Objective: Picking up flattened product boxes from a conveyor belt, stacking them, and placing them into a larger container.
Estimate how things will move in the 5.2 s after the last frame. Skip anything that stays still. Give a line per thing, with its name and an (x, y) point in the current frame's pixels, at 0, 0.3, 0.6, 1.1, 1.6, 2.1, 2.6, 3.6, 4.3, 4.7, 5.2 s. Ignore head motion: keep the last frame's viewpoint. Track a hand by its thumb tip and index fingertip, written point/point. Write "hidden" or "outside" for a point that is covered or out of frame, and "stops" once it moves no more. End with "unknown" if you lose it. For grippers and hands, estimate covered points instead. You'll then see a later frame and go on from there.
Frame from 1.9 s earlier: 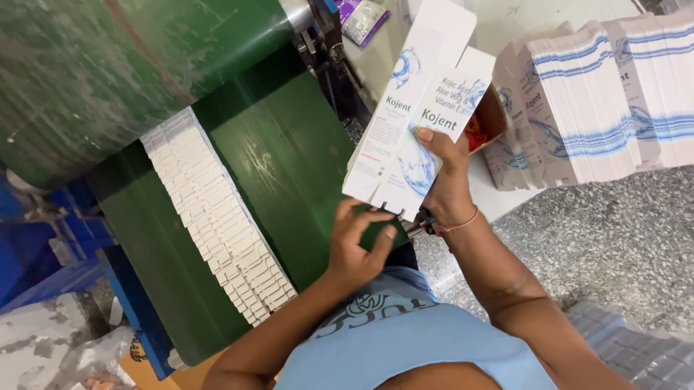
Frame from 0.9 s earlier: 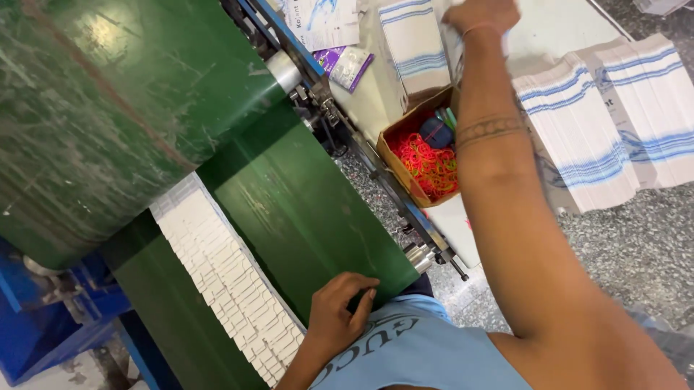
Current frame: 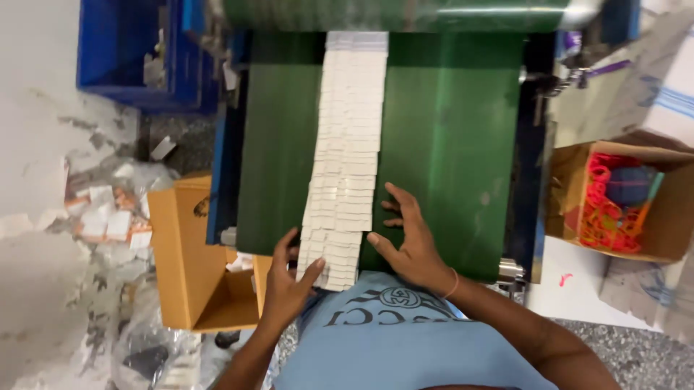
bundle of flattened Kojent boxes: (347, 173) (347, 148) (357, 126) (356, 121) (354, 123) (350, 127) (350, 127) (349, 135) (348, 144) (345, 145) (345, 150)
left hand: (322, 262)/(294, 230) (330, 200)/(304, 163) (337, 129)/(323, 89) (340, 134)/(321, 93) (336, 143)/(318, 100) (331, 154)/(317, 108) (330, 162)/(316, 115) (329, 180)/(313, 132) (329, 193)/(313, 143) (329, 196)/(311, 148) (326, 205)/(312, 155)
right hand: (370, 238)/(390, 185) (341, 190)/(375, 137) (347, 136)/(365, 81) (345, 142)/(368, 84) (342, 154)/(366, 94) (340, 162)/(363, 104) (338, 167)/(362, 111) (337, 185)/(359, 129) (336, 199)/(359, 142) (333, 201)/(354, 147) (332, 211)/(356, 153)

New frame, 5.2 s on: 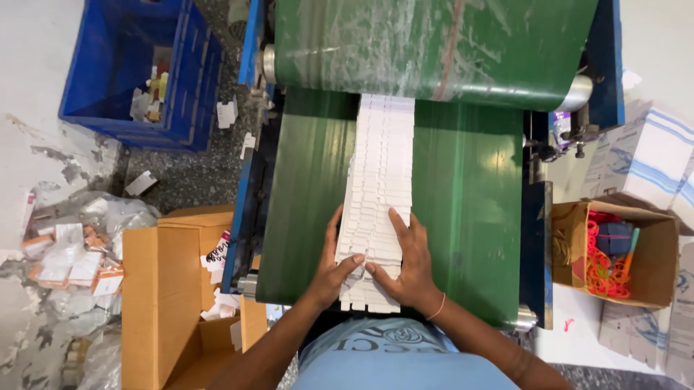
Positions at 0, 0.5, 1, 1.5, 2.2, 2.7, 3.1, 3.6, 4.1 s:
bundle of flattened Kojent boxes: (378, 206) (382, 199) (373, 261) (461, 181) (466, 177) (465, 178) (459, 183) (460, 186) (474, 196)
few flattened Kojent boxes: hidden hidden (399, 152) (399, 152) (399, 152) (399, 152) (391, 149) (367, 176) (484, 239)
left hand: (362, 258)/(343, 208) (368, 210)/(347, 177) (336, 319)/(346, 252) (429, 258)/(438, 176) (442, 244)/(451, 165) (389, 204)/(379, 186) (356, 150)/(356, 151) (321, 188)/(326, 186) (405, 288)/(404, 248)
right hand: (367, 263)/(395, 210) (387, 191)/(407, 129) (375, 300)/(401, 256) (450, 259)/(478, 182) (448, 244)/(467, 189) (449, 201)/(500, 138) (443, 205)/(494, 143) (446, 211)/(497, 149) (448, 222)/(502, 167)

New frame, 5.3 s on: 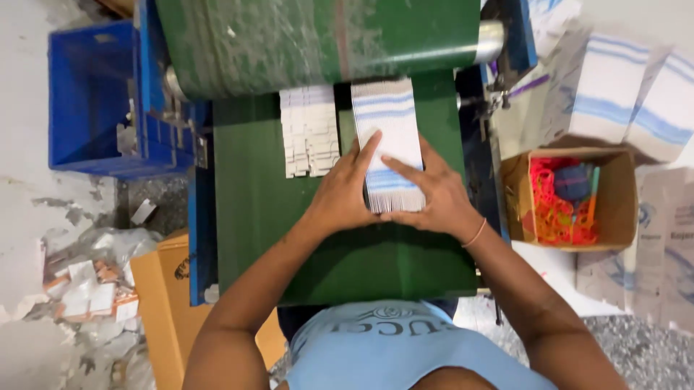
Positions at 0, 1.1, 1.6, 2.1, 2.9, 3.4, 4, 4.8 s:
bundle of flattened Kojent boxes: (388, 144) (388, 147) (389, 150) (393, 150) (399, 156) (396, 164) (389, 135) (388, 145)
few flattened Kojent boxes: (310, 141) (310, 141) (300, 154) (192, 217) (151, 209) hidden hidden hidden
single flattened Kojent box: hidden hidden hidden (245, 202) (245, 202) (245, 202) (245, 202) (238, 247)
left hand: (392, 220)/(374, 134) (368, 202)/(356, 173) (294, 178)/(301, 183) (188, 265)/(181, 238) (115, 266)/(116, 252) (388, 242)/(374, 209) (383, 211)/(372, 132) (256, 252)/(230, 229)
right hand: (383, 221)/(387, 162) (372, 170)/(412, 95) (373, 170)/(415, 95) (378, 175)/(420, 101) (384, 178)/(427, 108) (398, 212)/(429, 143) (384, 212)/(392, 140) (367, 169)/(412, 96)

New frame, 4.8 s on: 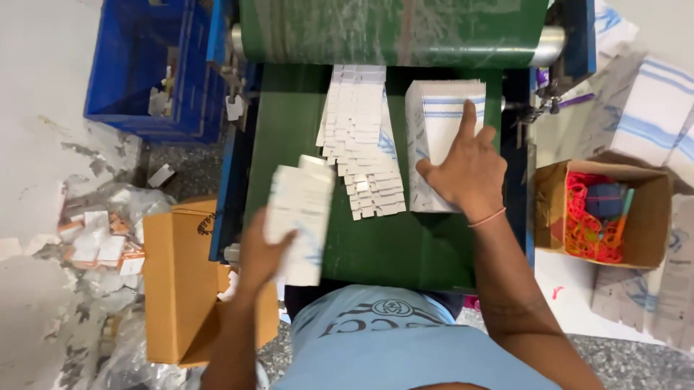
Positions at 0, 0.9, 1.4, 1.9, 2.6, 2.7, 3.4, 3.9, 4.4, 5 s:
bundle of flattened Kojent boxes: (446, 143) (428, 136) (439, 135) (442, 209) (553, 259) (566, 267) (594, 246) (565, 241) (478, 240) (476, 228)
left hand: (296, 233)/(273, 207) (417, 213)/(406, 112) (412, 220)/(419, 119) (444, 210)/(430, 181) (588, 175)/(592, 161) (600, 177)/(604, 163) (622, 181)/(622, 166) (523, 214)/(531, 207) (445, 199)/(452, 199) (477, 173)/(515, 164)
right hand: (420, 165)/(478, 98) (426, 202)/(444, 134) (416, 157)/(489, 89) (473, 238)/(479, 172) (581, 311)/(561, 261) (595, 317)/(581, 265) (622, 290)/(603, 240) (594, 284)/(570, 227) (529, 268)/(490, 211) (494, 249)/(497, 184)

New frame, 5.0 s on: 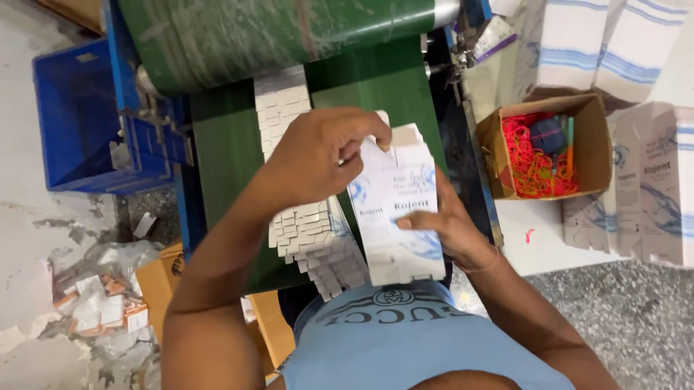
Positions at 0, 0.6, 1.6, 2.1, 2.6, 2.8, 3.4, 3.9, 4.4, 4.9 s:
bundle of flattened Kojent boxes: (396, 206) (417, 121) (479, 139) (483, 147) (598, 39) (599, 33) (584, 20) stops
row of overlapping flattened white boxes: (298, 200) (298, 200) (298, 200) (298, 200) (298, 200) (298, 200) (298, 200) (282, 204) (280, 157) (279, 152)
left hand: (358, 158)/(383, 141) (377, 208)/(344, 170) (396, 198)/(374, 151) (449, 209)/(444, 172) (437, 263)/(442, 228) (440, 271)/(445, 239) (253, 279)/(228, 263) (267, 266)/(274, 239) (268, 154)/(246, 128) (267, 154)/(245, 126)
right hand: (406, 223)/(403, 160) (432, 135)/(406, 110) (480, 171)/(468, 138) (480, 220)/(503, 158) (580, 37)/(629, 21) (567, 38)/(635, 13) (357, 245)/(357, 208) (308, 238)/(323, 204) (273, 148)/(280, 102) (266, 146)/(268, 101)

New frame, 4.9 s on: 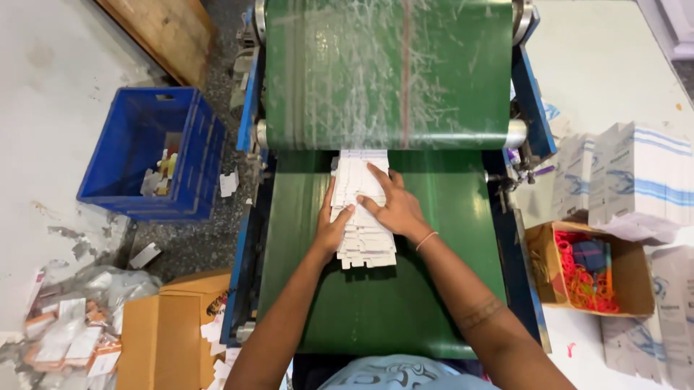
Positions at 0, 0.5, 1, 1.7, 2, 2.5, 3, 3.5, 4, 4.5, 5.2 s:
row of overlapping flattened white boxes: (363, 208) (362, 208) (362, 210) (358, 214) (361, 216) (369, 231) (359, 235) (361, 236) (366, 237) (361, 242) (364, 251)
left hand: (352, 207)/(336, 178) (350, 210)/(334, 181) (351, 215)/(333, 185) (349, 222)/(334, 191) (349, 225)/(334, 192) (355, 244)/(336, 212) (348, 251)/(329, 215) (349, 256)/(332, 221) (355, 262)/(336, 224) (352, 274)/(334, 232) (347, 288)/(328, 242)
right hand: (360, 200)/(372, 164) (360, 203)/(371, 166) (359, 207)/(371, 169) (357, 216)/(368, 178) (356, 219)/(368, 179) (366, 236)/(379, 193) (357, 242)/(366, 203) (362, 248)/(371, 209) (365, 251)/(376, 210) (366, 257)/(376, 217) (367, 273)/(376, 230)

